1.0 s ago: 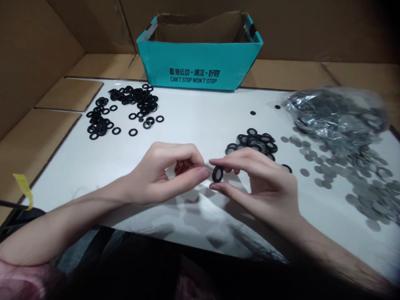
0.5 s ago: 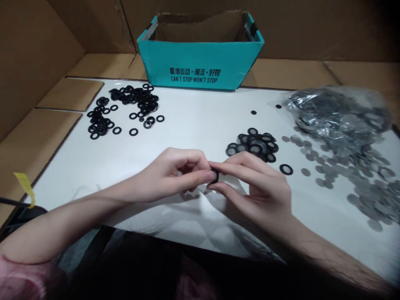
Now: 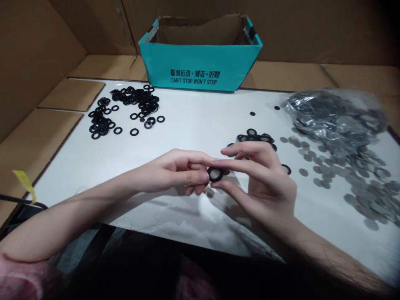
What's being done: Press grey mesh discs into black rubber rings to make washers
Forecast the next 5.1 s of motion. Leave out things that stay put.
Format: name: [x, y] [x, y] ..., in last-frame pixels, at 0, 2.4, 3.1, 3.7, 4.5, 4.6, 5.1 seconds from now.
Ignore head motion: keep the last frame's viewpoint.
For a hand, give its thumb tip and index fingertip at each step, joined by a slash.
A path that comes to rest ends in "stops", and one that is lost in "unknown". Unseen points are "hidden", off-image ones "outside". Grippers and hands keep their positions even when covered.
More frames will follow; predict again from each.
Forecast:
black rubber ring: [115, 108] [149, 108] [207, 163] [214, 174] [212, 174] [211, 176] [209, 173]
grey mesh disc: hidden [321, 150] [212, 166] [214, 176] [212, 177] [212, 180] [210, 176]
left hand: [212, 177]/[224, 176] [155, 116]/[152, 117] [211, 178]/[208, 177] [211, 175]/[202, 183] [212, 181]/[205, 187] stops
right hand: [215, 177]/[212, 166] [305, 156]/[310, 151] [213, 168]/[210, 165] [217, 179]/[225, 195] [218, 180]/[227, 194] [219, 181]/[229, 195] [217, 177]/[224, 195]

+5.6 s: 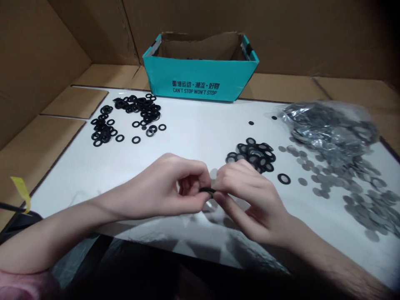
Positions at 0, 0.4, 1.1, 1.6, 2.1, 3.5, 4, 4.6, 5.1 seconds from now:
black rubber ring: [208, 191] [211, 187] [212, 185] [218, 188] [214, 185] hidden hidden hidden hidden
grey mesh disc: [208, 191] [212, 188] [212, 186] [219, 188] [215, 185] hidden hidden hidden hidden
black rubber ring: [136, 140] [136, 140] [136, 140] [136, 140] [136, 140] [135, 141] [144, 134] [200, 173] [208, 181]
grey mesh disc: hidden hidden hidden hidden hidden hidden hidden [261, 178] [212, 183]
left hand: [207, 197]/[201, 200] [213, 194]/[204, 197] [214, 196]/[209, 194] [221, 200]/[212, 191] [218, 196]/[213, 187] [141, 142]/[135, 140] [145, 139]/[143, 136] [201, 181]/[193, 179] [211, 190]/[203, 190]
right hand: [217, 192]/[221, 205] [221, 190]/[220, 200] [219, 182]/[219, 196] [218, 177]/[224, 201] [212, 184]/[211, 190] unknown

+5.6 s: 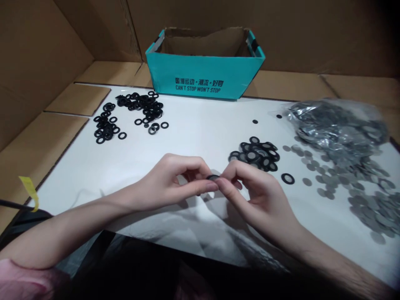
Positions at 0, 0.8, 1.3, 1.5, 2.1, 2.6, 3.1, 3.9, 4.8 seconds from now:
black rubber ring: [214, 178] [213, 194] [215, 184] [214, 188] [213, 186] [211, 183] [209, 185] [208, 189] [212, 180]
grey mesh disc: [214, 178] [214, 191] [216, 182] [216, 185] [214, 184] [211, 180] [209, 182] [208, 187] [213, 178]
left hand: [218, 187]/[209, 191] [216, 195]/[202, 201] [216, 189]/[212, 191] [215, 189]/[207, 193] [215, 187]/[209, 192] [214, 188]/[210, 191] [210, 190]/[208, 193] [207, 193]/[203, 195] [212, 183]/[212, 184]
right hand: [218, 177]/[228, 195] [221, 188]/[228, 203] [220, 184]/[229, 198] [221, 185]/[228, 198] [220, 183]/[225, 197] [219, 183]/[221, 196] [217, 184]/[224, 199] [217, 184]/[219, 196] [217, 176]/[216, 188]

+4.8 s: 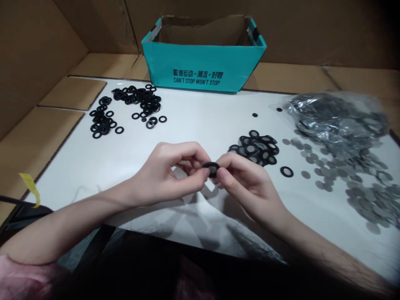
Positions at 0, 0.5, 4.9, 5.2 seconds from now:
black rubber ring: hidden hidden [188, 143] [204, 159]
left hand: [211, 175]/[211, 176] [219, 185]/[218, 168] [189, 146]/[186, 148] [208, 168]/[200, 165]

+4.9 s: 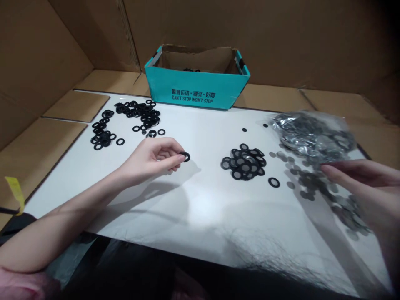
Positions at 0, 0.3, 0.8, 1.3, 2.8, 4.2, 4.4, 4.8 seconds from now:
black rubber ring: [185, 157] [200, 172] [208, 181] [209, 187] [201, 191] [204, 184] [204, 184] [201, 187]
grey mesh disc: hidden [237, 176] [210, 180] [210, 186] [201, 191] [204, 185] [205, 185] [202, 188]
left hand: [186, 160]/[183, 161] [202, 180]/[196, 177] [210, 188]/[206, 186] [210, 189]/[204, 194] [202, 197]/[195, 200] [204, 191]/[202, 194] [208, 191]/[202, 196] [205, 195]/[199, 198]

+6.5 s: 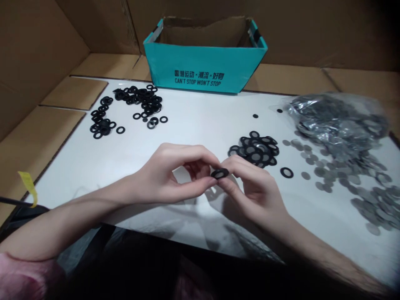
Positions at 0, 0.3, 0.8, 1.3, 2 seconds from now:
left hand: [213, 181]/[223, 175] [218, 191]/[229, 173] [222, 194]/[221, 173] [217, 180]/[229, 168] [221, 195]/[232, 173]
right hand: [218, 177]/[220, 189] [218, 183]/[218, 194] [220, 175]/[217, 193] [225, 170]/[217, 187] [220, 173]/[214, 186]

